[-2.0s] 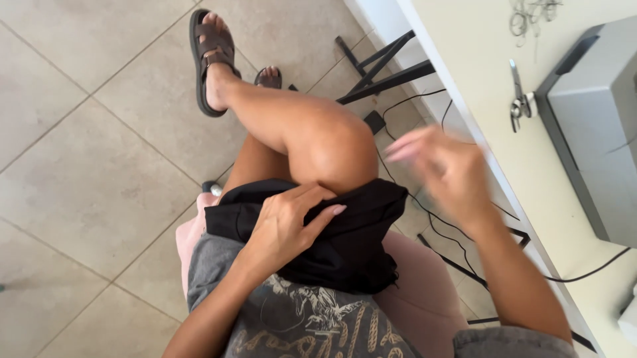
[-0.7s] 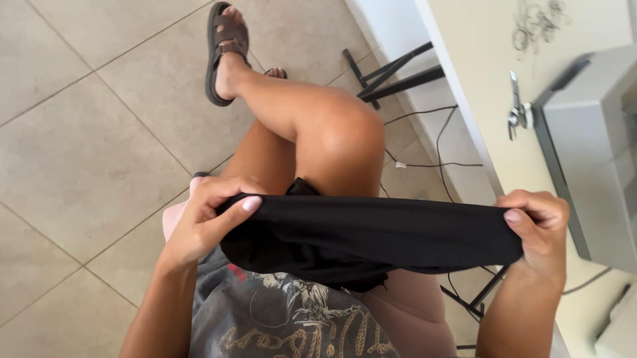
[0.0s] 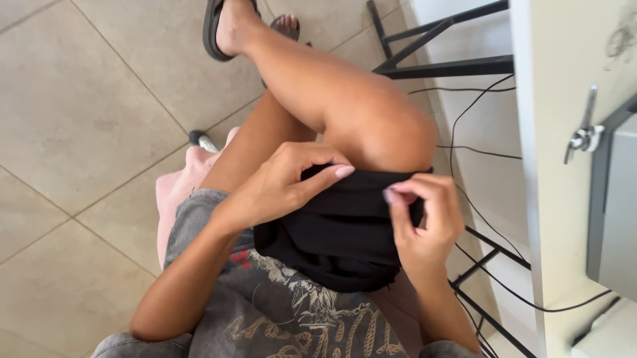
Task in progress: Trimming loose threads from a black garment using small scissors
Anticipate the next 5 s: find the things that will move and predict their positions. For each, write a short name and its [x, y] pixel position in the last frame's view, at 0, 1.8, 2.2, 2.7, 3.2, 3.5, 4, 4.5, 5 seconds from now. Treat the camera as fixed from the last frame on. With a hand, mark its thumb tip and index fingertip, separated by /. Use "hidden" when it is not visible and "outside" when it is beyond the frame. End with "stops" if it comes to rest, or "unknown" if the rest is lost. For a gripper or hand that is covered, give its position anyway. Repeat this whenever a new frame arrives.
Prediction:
black garment: [338, 231] [350, 210] [354, 209] [353, 207] [357, 211] [349, 217] [364, 232] [375, 263] [376, 294]
small metal scissors: [585, 129] [585, 129] [577, 134] [585, 151] [547, 202] [468, 161] [504, 219] [547, 304] [543, 316]
left hand: [347, 170]/[351, 183] [366, 158]/[355, 175] [336, 142]/[321, 165] [331, 123]/[337, 161] [293, 143]/[281, 160] [257, 152]/[256, 166] [244, 157]/[243, 172] [225, 182]/[222, 198] [475, 318]/[469, 299]
right hand: [396, 187]/[400, 188] [584, 139]/[602, 140] [568, 133]/[582, 120] [580, 145]/[587, 144] [591, 182]/[578, 188] [436, 172]/[440, 148] [469, 220]/[465, 206] [509, 278]/[508, 261] [502, 297]/[513, 283]

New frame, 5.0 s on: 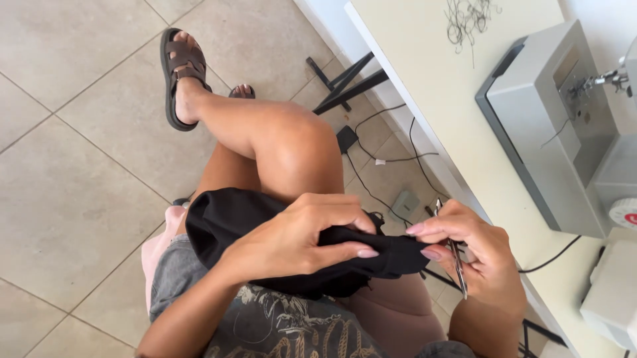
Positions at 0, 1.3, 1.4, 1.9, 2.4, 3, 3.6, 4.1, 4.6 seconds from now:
black garment: [304, 264] [291, 217] [289, 209] [276, 195] [271, 183] stops
small metal scissors: [453, 249] [386, 143] [415, 142] [333, 202] [326, 199] stops
left hand: [371, 252]/[371, 243] [301, 174]/[309, 167] [300, 163]/[309, 168] [300, 151]/[308, 159] [294, 139]/[291, 166] [294, 138]/[296, 164] [294, 138]/[293, 164] stops
right hand: [420, 244]/[417, 227] [378, 139]/[377, 130] [419, 135]/[410, 117] [315, 228]/[330, 215] [316, 216]/[316, 201] [317, 208]/[316, 199] stops

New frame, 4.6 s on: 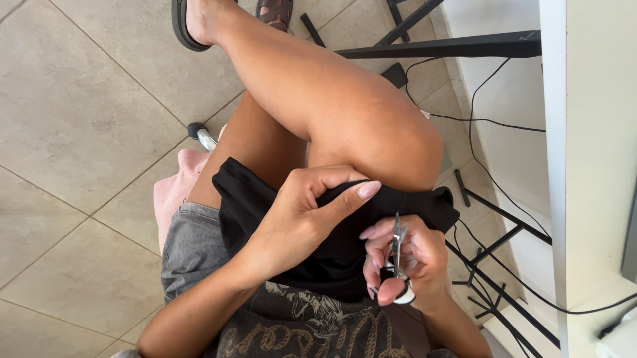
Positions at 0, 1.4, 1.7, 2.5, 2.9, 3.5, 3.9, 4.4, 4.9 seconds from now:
black garment: [335, 253] [361, 281] [355, 295] [340, 277] [332, 300] [352, 304] [349, 333] [346, 327] [341, 282]
small metal scissors: [396, 259] [621, 171] stops
left hand: [375, 185]/[359, 220] [395, 213]/[392, 233] [394, 236]/[413, 225] [309, 240]/[316, 218] [294, 271]/[299, 249] [335, 350]/[337, 312] [346, 306]/[367, 277] [395, 294]/[395, 277] [328, 204]/[323, 194]
right hand: [384, 295]/[371, 239] [525, 213]/[549, 217] [403, 232]/[412, 237] unknown

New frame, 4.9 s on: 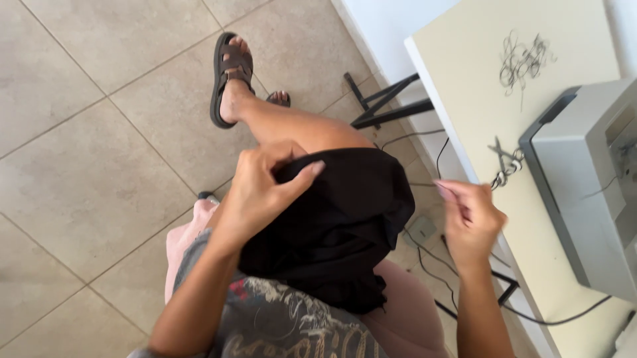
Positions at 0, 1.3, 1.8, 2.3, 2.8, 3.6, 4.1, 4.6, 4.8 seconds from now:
black garment: [328, 229] [334, 242] [338, 244] [350, 253] [340, 275] [344, 275] [356, 260] [333, 260] [335, 260]
left hand: [317, 169]/[314, 167] [342, 212]/[353, 204] [311, 245]/[288, 250] [348, 260]/[345, 240] [377, 237]/[350, 261] [372, 227]/[333, 248] [356, 216]/[311, 237] [343, 199]/[342, 239] [333, 249]/[332, 254]
right hand: [443, 182]/[439, 183] [370, 180]/[360, 187] [434, 192]/[481, 208] [463, 230]/[486, 245] [383, 250]/[395, 241] [472, 252]/[463, 260] [547, 49]/[541, 41] [357, 212]/[354, 206] [399, 216]/[408, 234]

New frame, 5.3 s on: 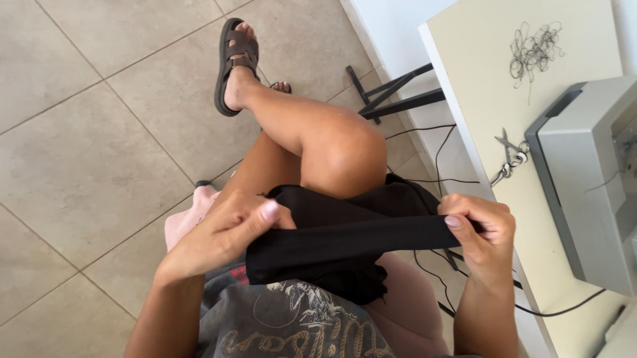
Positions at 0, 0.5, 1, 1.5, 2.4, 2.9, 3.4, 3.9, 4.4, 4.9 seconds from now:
black garment: [338, 239] [335, 241] [351, 263] [371, 248] [351, 337] [330, 275] [343, 245] [330, 226] [336, 221] [345, 212]
left hand: [281, 204]/[290, 249] [239, 188]/[253, 228] [405, 243]/[404, 232] [281, 214]/[280, 220] outside/[368, 335] [333, 357]/[349, 330] [364, 243]/[368, 229] [113, 202]/[128, 216] [158, 217]/[159, 234] [267, 218]/[263, 214]
right hand: [448, 209]/[449, 236] [457, 223]/[463, 241] [420, 234]/[423, 249] [454, 245]/[443, 256] outside/[440, 349] [440, 262]/[436, 271] [384, 205]/[379, 223] [430, 215]/[420, 220] [436, 188]/[431, 182] [412, 182]/[404, 186]

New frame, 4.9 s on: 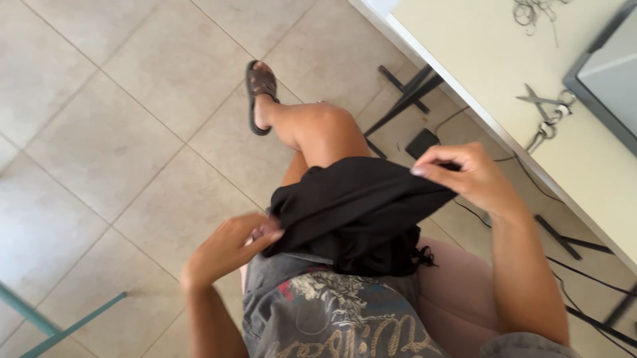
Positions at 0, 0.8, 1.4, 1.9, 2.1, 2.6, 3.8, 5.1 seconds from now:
black garment: [353, 214] [363, 213] [362, 212] [364, 211] [359, 211] [359, 210] [346, 235] [357, 250]
left hand: [282, 231]/[283, 228] [327, 260]/[342, 235] [311, 268]/[328, 242] [303, 268]/[320, 241] [301, 267]/[318, 242] [310, 224]/[306, 210] [228, 229]/[239, 236] [386, 235]/[387, 232]
right hand: [416, 171]/[411, 177] [434, 174]/[431, 180] [439, 157]/[440, 166] [445, 148]/[446, 156] [442, 148]/[443, 156] [428, 162]/[428, 168] [422, 206]/[410, 215] [396, 215]/[397, 216]

